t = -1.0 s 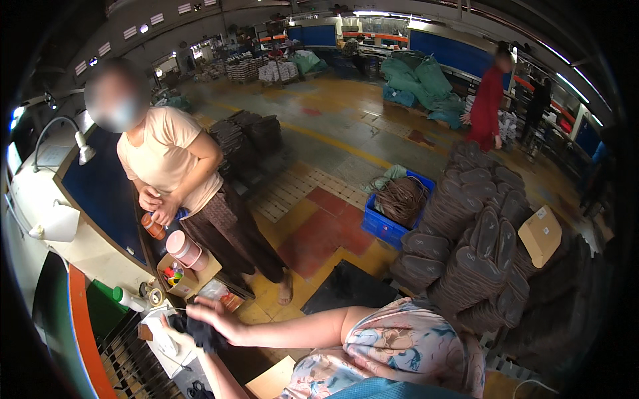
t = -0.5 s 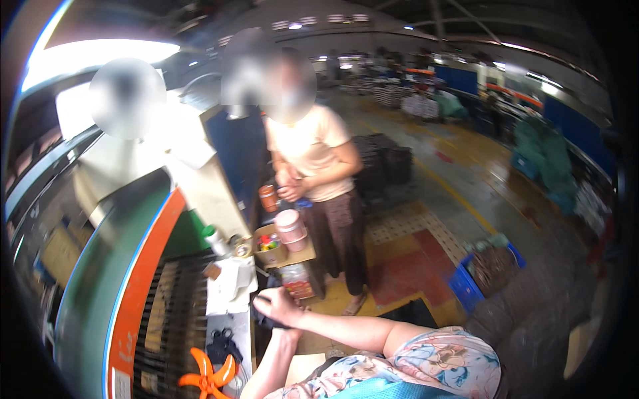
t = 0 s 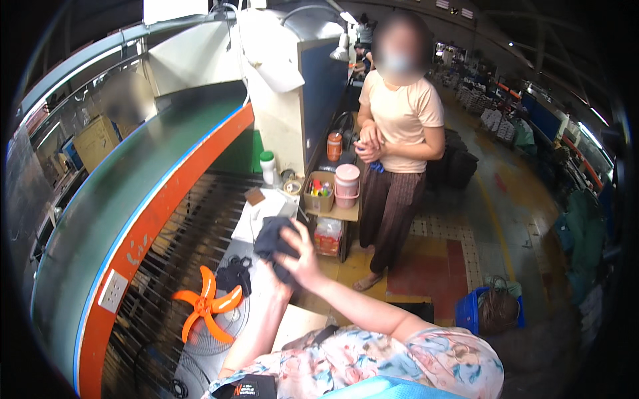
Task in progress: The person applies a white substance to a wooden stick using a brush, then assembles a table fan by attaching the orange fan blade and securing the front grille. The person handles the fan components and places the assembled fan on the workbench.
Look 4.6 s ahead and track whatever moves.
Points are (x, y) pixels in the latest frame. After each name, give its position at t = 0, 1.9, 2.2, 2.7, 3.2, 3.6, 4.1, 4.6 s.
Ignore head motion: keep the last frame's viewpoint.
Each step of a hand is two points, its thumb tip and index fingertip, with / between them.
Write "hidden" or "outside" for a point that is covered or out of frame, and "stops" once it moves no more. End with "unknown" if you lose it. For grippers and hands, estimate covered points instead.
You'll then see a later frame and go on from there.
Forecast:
black cloth: (276, 244) (320, 256) (311, 192) (289, 184) stops
left hand: (265, 243)/(276, 230) (303, 295)/(306, 292) (274, 315)/(279, 314) (303, 335)/(302, 334) (314, 385)/(312, 380) (299, 371)/(300, 366) (330, 378)/(330, 375) (357, 397)/(357, 394)
right hand: (283, 238)/(286, 221) (317, 239)/(319, 239) (310, 180)/(313, 178) (289, 181)/(291, 173) (320, 269)/(318, 270) (322, 390)/(316, 388) outside/(348, 396) (403, 392)/(402, 385)

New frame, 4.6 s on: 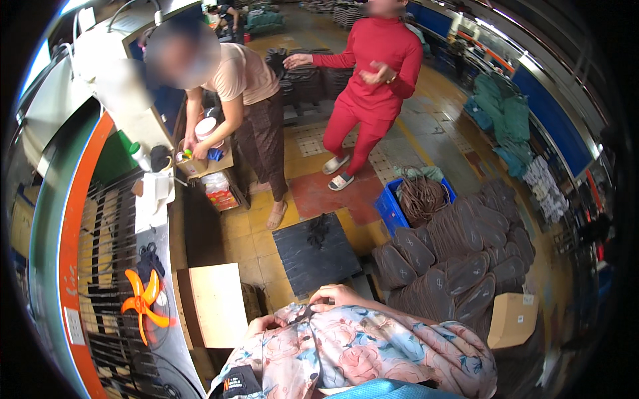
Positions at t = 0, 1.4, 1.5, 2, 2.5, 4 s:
left hand: (281, 329)/(283, 327) (247, 307)/(251, 313) (247, 302)/(251, 307) (244, 294)/(248, 300) (254, 292)/(258, 297) (298, 218)/(293, 233)
right hand: (312, 311)/(311, 304) (356, 313)/(356, 320) (343, 312)/(343, 319) (327, 297)/(326, 303) (387, 327)/(385, 333) unknown

